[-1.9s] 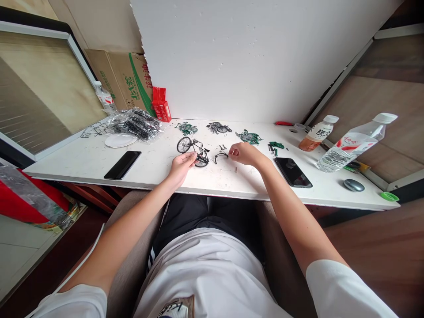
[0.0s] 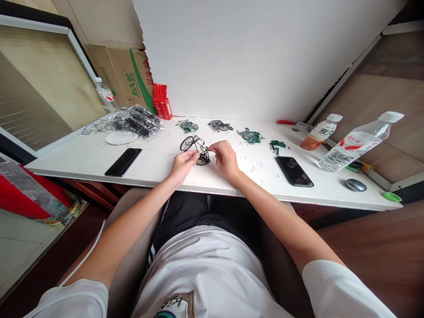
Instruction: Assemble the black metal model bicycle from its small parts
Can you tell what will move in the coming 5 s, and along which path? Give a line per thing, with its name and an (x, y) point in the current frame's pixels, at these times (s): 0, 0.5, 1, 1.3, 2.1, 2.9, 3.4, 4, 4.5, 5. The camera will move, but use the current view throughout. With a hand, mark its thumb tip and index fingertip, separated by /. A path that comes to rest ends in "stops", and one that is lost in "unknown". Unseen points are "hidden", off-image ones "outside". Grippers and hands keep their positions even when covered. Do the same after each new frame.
right hand: (216, 149)/(207, 150) (215, 149)/(208, 151) (216, 151)/(206, 153) (214, 151)/(205, 153) (203, 155)/(207, 156) (209, 152)/(206, 150) (202, 157)/(201, 151) (210, 151)/(204, 148) (208, 155)/(202, 157) (209, 155)/(201, 157)

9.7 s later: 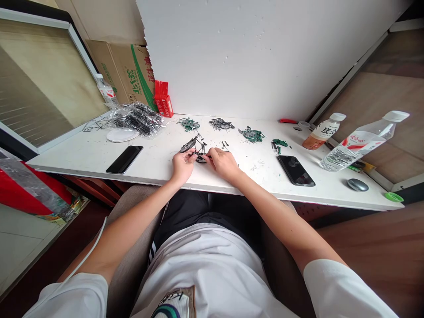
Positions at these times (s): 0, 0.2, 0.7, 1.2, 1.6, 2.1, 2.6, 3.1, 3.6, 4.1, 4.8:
black model bicycle frame with front wheel: (195, 146) (196, 146) (194, 145) (194, 146) (194, 147) (194, 147) (191, 143) (187, 144) (186, 143) (188, 143) (191, 143)
tiny black-handled screwdriver: (205, 155) (206, 155) (205, 155) (205, 155) (203, 156) (202, 157) (210, 143) (211, 148) (209, 155) (204, 157) (205, 158)
left hand: (196, 155)/(196, 151) (196, 155)/(196, 151) (194, 155)/(194, 151) (195, 154)/(195, 151) (195, 156)/(195, 152) (194, 156)/(195, 152) (194, 151)/(193, 147) (189, 144)/(188, 145) (190, 144)/(188, 145) unknown
right hand: (203, 156)/(207, 157) (202, 156)/(209, 157) (203, 157)/(207, 157) (203, 157)/(207, 157) (202, 160)/(207, 163) (200, 158)/(203, 166) (217, 143)/(211, 149) (212, 150)/(212, 151) (208, 158)/(209, 157) (201, 160)/(201, 158) (202, 159)/(202, 159)

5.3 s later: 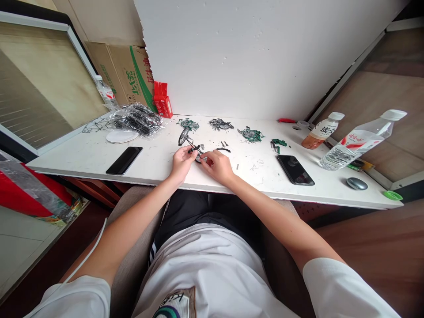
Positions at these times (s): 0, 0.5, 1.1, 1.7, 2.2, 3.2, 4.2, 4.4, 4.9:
tiny black-handled screwdriver: (205, 158) (214, 154) (217, 156) (237, 156) (240, 156) stops
left hand: (199, 151)/(192, 147) (198, 150)/(191, 147) (192, 148)/(188, 146) (188, 149)/(185, 145) stops
right hand: (202, 160)/(200, 159) (211, 154)/(206, 150) (214, 158)/(216, 161) (239, 156)/(238, 156) (246, 145)/(240, 144) (225, 152)/(222, 147) (223, 153)/(219, 150) (222, 154)/(218, 155) (220, 155)/(218, 156)

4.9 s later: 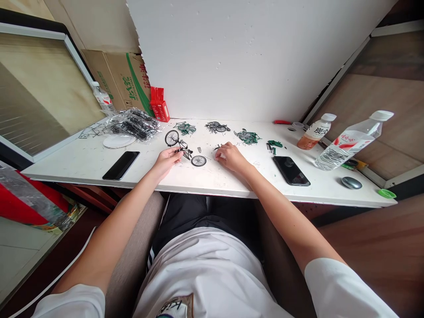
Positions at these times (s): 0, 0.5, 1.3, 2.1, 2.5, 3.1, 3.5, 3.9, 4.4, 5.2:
small spoked rear wheel: (199, 161) (201, 163) (206, 168) stops
right hand: (217, 157)/(215, 159) (208, 167)/(204, 170) (210, 166)/(205, 168) (209, 165)/(205, 169) (212, 165)/(206, 168) (209, 166)/(206, 167) (207, 165)/(206, 168) (207, 165)/(205, 167) (205, 166)/(205, 167) (204, 167)/(204, 167)

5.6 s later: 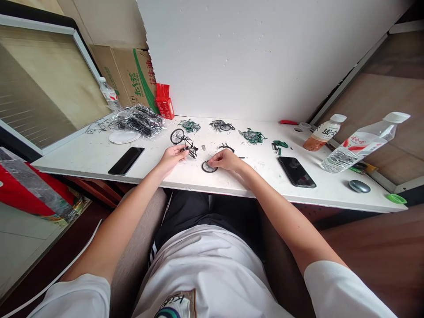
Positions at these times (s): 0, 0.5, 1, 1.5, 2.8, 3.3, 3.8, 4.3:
small spoked rear wheel: (209, 166) (209, 166) (206, 164) (194, 173) (197, 160) stops
right hand: (207, 165)/(208, 165) (208, 166)/(207, 164) (204, 163)/(204, 160) (192, 186)/(194, 177) (193, 162)/(198, 158) (197, 161)/(193, 151) stops

